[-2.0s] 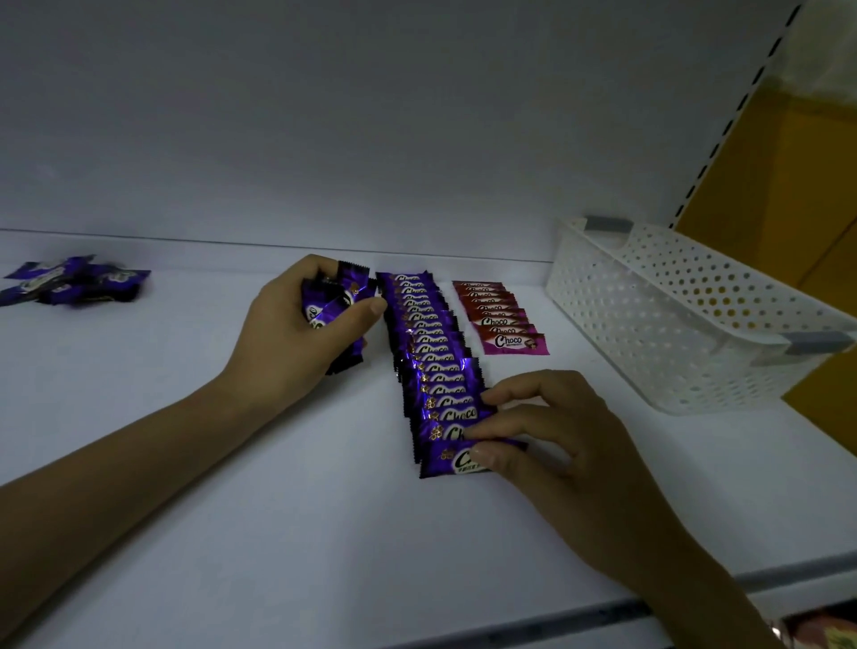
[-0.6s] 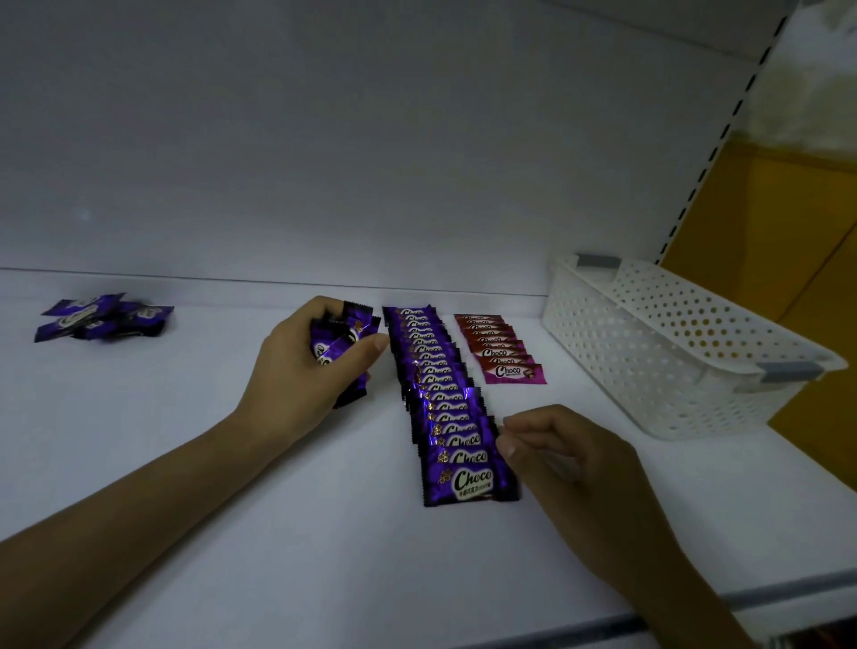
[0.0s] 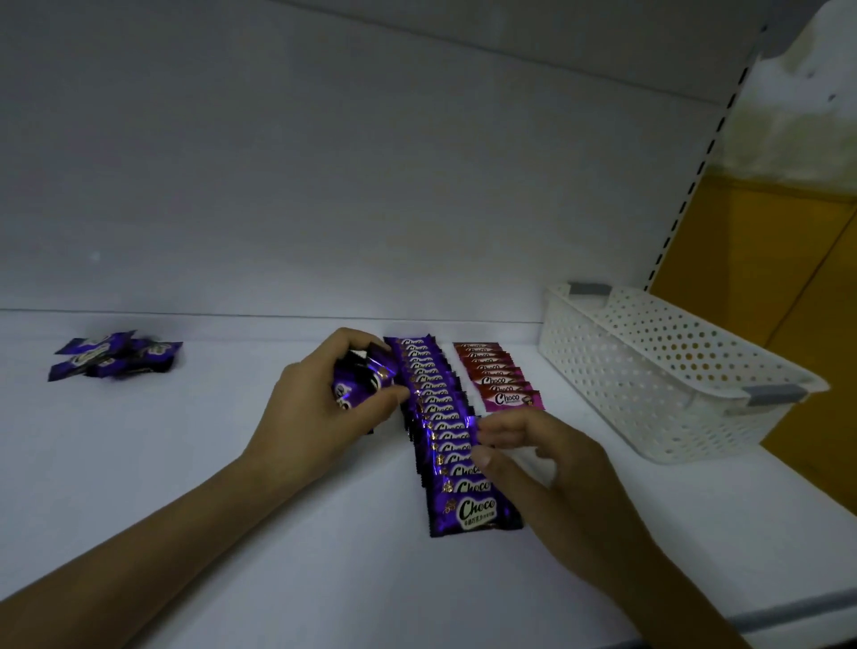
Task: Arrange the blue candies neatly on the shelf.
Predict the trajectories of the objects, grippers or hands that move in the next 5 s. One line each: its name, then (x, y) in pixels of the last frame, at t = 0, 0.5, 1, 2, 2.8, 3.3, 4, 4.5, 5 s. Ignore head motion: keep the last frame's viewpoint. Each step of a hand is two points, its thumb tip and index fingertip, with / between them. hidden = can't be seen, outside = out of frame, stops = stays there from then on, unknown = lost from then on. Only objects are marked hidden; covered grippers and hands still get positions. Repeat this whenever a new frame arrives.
handful of purple Choco candies: (362, 379) (366, 395) (367, 401) (369, 414) (371, 418) (369, 416) (311, 380) (326, 390) (330, 386)
purple Choco candy packet: hidden (430, 364) (417, 397) (478, 456) (477, 536) (477, 536) (477, 525) stops
purple Choco candy packet: hidden hidden hidden hidden hidden hidden (336, 359) (388, 340) (414, 350)
left hand: (415, 387)/(391, 353) (409, 402)/(404, 372) (384, 382)/(389, 379) (389, 406)/(391, 399) (395, 417)/(395, 401) (393, 415)/(396, 400) (338, 317)/(342, 336) (359, 330)/(366, 347) (362, 350)/(366, 361)
right hand: (475, 450)/(473, 419) (450, 348)/(457, 361) (423, 386)/(414, 385) (489, 468)/(493, 446) (463, 536)/(476, 500) (464, 540)/(474, 498) (312, 386)/(347, 373) (386, 349)/(395, 353) (394, 357)/(409, 330)

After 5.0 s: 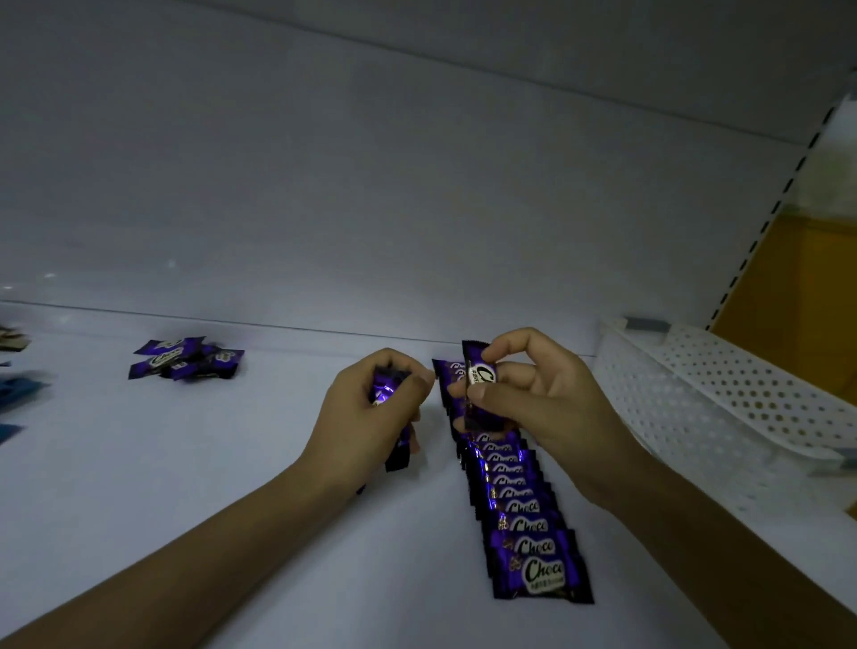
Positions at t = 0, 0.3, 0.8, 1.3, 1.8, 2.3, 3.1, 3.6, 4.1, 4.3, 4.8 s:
handful of purple Choco candies: (391, 408) (400, 417) (433, 445) (428, 440) (430, 440) (401, 417) (340, 380) (407, 424) (425, 449) (429, 449) (422, 447)
purple Choco candy packet: (482, 380) (480, 425) (560, 625) (544, 601) (550, 595) stops
purple Choco candy packet: hidden hidden hidden hidden hidden hidden (376, 454) (471, 366) (507, 457) (536, 479) (559, 626)
left hand: (424, 374)/(428, 385) (426, 393)/(434, 405) (480, 431)/(472, 449) (470, 425)/(463, 443) (486, 427)/(465, 440) (439, 374)/(440, 393) (326, 320)/(336, 340) (452, 389)/(453, 396) (478, 440)/(475, 446) (491, 450)/(481, 445) (481, 439)/(471, 441)
right hand: (462, 386)/(475, 359) (472, 441)/(478, 417) (539, 643)/(531, 563) (522, 613)/(516, 536) (525, 611)/(538, 562) (498, 529)/(510, 512) (396, 466)/(380, 455) (463, 390)/(453, 384) (499, 457)/(497, 437) (546, 489)/(530, 462) (541, 621)/(549, 606)

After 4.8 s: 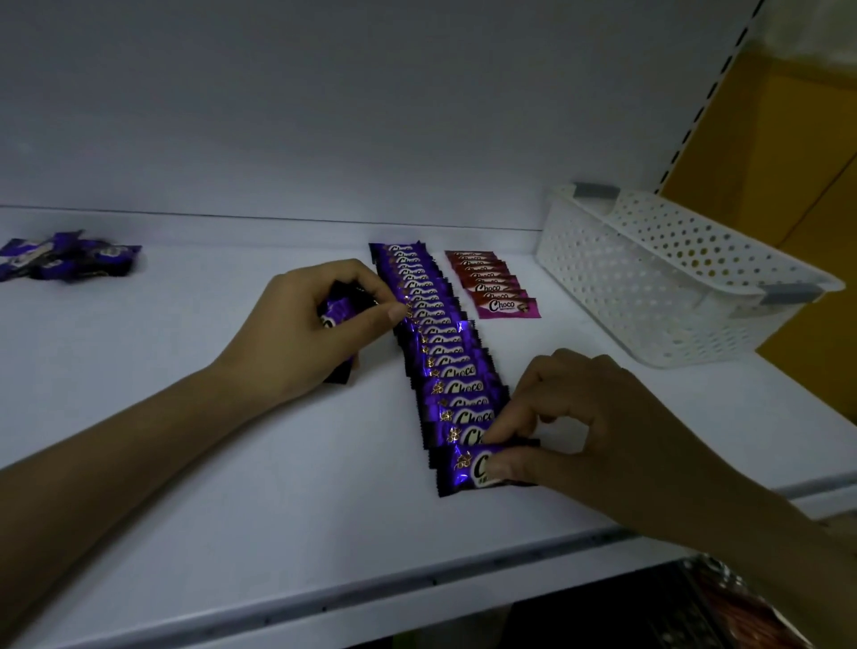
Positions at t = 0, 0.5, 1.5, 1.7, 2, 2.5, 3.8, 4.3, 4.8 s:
handful of purple Choco candies: (341, 318) (341, 317) (257, 251) (253, 255) (257, 261) (234, 250) (274, 247) (245, 257) (246, 241)
purple Choco candy packet: hidden hidden (308, 268) (309, 248) (341, 258) (318, 268) hidden (328, 230) (328, 230)
purple Choco candy packet: hidden hidden hidden hidden hidden hidden (285, 203) (279, 191) (290, 173)
left hand: (406, 303)/(397, 309) (389, 288)/(389, 299) (278, 200)/(294, 181) (274, 212)/(283, 195) (276, 230)/(290, 225) (258, 214)/(270, 228) (268, 191)/(302, 231) (260, 207)/(277, 222) (286, 215)/(285, 227)
right hand: (472, 466)/(480, 453) (481, 418)/(489, 416) (277, 265)/(289, 258) (294, 244)/(291, 236) (333, 255)/(324, 239) (302, 283)/(341, 290) (294, 203)/(292, 207) (299, 140)/(301, 170) (300, 190)/(295, 191)

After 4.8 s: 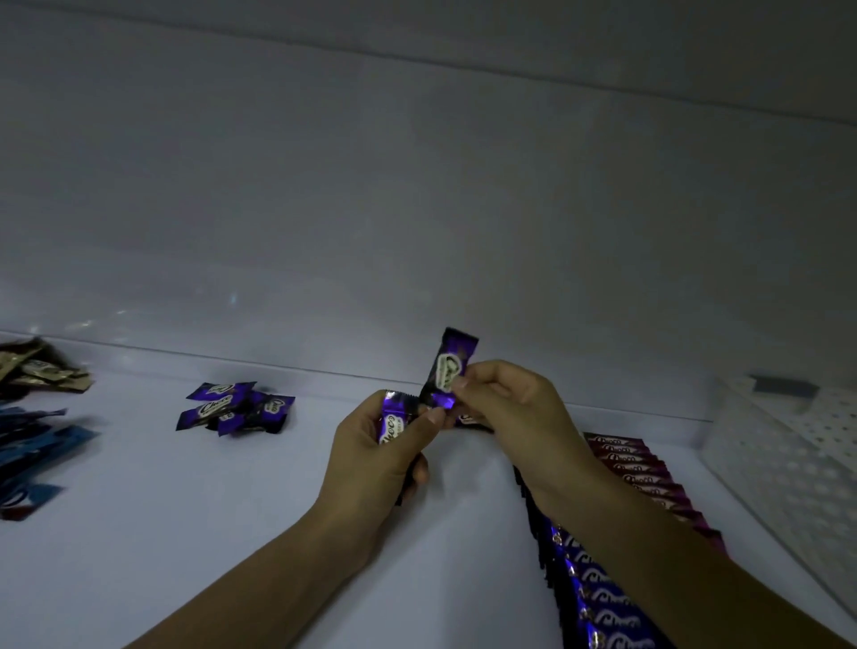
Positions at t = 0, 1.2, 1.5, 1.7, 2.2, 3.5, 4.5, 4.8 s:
handful of purple Choco candies: (395, 430) (378, 418) (379, 417) (395, 425) (413, 443) hidden hidden hidden
purple Choco candy packet: (449, 369) (472, 428) (473, 428) (474, 426) (477, 427) hidden hidden hidden
purple Choco candy packet: hidden hidden hidden hidden (444, 399) (475, 436) (475, 436) hidden
purple Choco candy packet: hidden hidden hidden hidden hidden (422, 415) (474, 448) (476, 450)
left hand: (437, 406)/(433, 418) (404, 386)/(410, 420) (402, 380)/(412, 419) (426, 401)/(421, 429) (459, 411)/(459, 414) (413, 401)/(405, 402) (414, 414)/(425, 415) (418, 419)/(425, 410)
right hand: (452, 381)/(448, 381) (470, 412)/(468, 395) (469, 420)/(472, 406) (463, 413)/(472, 407) (457, 381)/(459, 393) (457, 383)/(458, 417) (474, 444)/(481, 437) (473, 444)/(480, 437)

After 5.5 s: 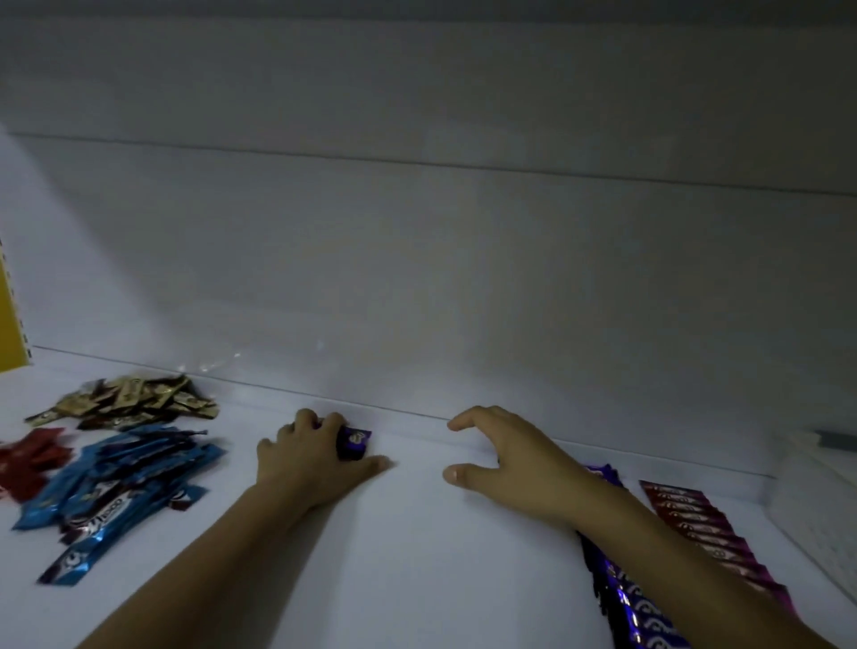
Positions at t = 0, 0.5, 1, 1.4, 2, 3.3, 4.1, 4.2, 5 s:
small pile of purple Choco candies: (345, 443) (353, 439) (343, 417) (338, 431) (437, 464) (461, 498) (469, 482) (471, 484) (439, 464)
purple Choco candy packet: hidden hidden hidden (372, 410) (483, 438) (523, 474) (559, 447) (544, 467) (530, 497)
left hand: (392, 457)/(344, 428) (376, 439)/(358, 421) (357, 412)/(350, 396) (359, 407)/(352, 428) (466, 435)/(467, 440) (478, 468)/(476, 460) (489, 466)/(465, 459) (504, 490)/(461, 481) (471, 458)/(446, 468)
right hand: (439, 467)/(440, 420) (379, 426)/(383, 422) (392, 448)/(374, 428) (353, 429)/(374, 411) (490, 429)/(488, 445) (531, 489)/(530, 452) (553, 456)/(555, 434) (541, 468)/(541, 455) (517, 495)/(522, 479)

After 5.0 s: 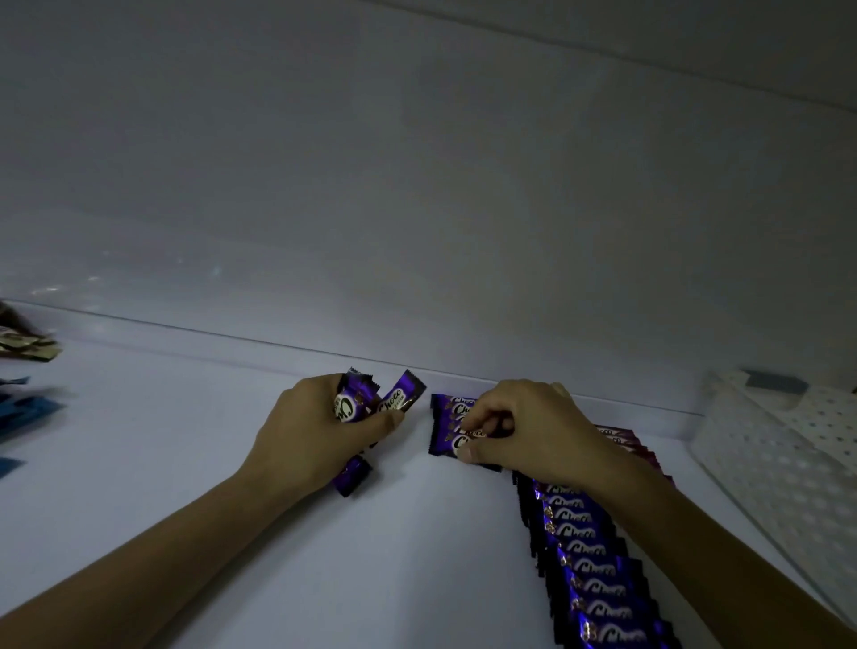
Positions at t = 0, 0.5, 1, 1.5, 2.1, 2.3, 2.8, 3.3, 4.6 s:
small pile of purple Choco candies: (355, 419) (359, 421) (369, 409) (359, 413) (347, 400) (359, 391) (353, 387) (391, 435) (321, 376)
purple Choco candy packet: (398, 399) (404, 405) (437, 386) (475, 438) (473, 458) stops
purple Choco candy packet: hidden hidden hidden hidden hidden (390, 447) (429, 380) (439, 369) (469, 483)
left hand: (399, 407)/(369, 418) (405, 414)/(374, 421) (426, 400)/(410, 387) (402, 394)/(396, 401) (377, 383)/(380, 379) (389, 381)/(390, 361) (399, 375)/(396, 408) (401, 417)/(394, 412) (358, 362)/(352, 373)
right hand: (450, 446)/(456, 427) (459, 446)/(462, 427) (447, 388)/(438, 386) (466, 437)/(471, 428) (433, 447)/(463, 437) (365, 469)/(392, 451) (443, 387)/(440, 375) (438, 382)/(432, 384) (457, 492)/(472, 469)

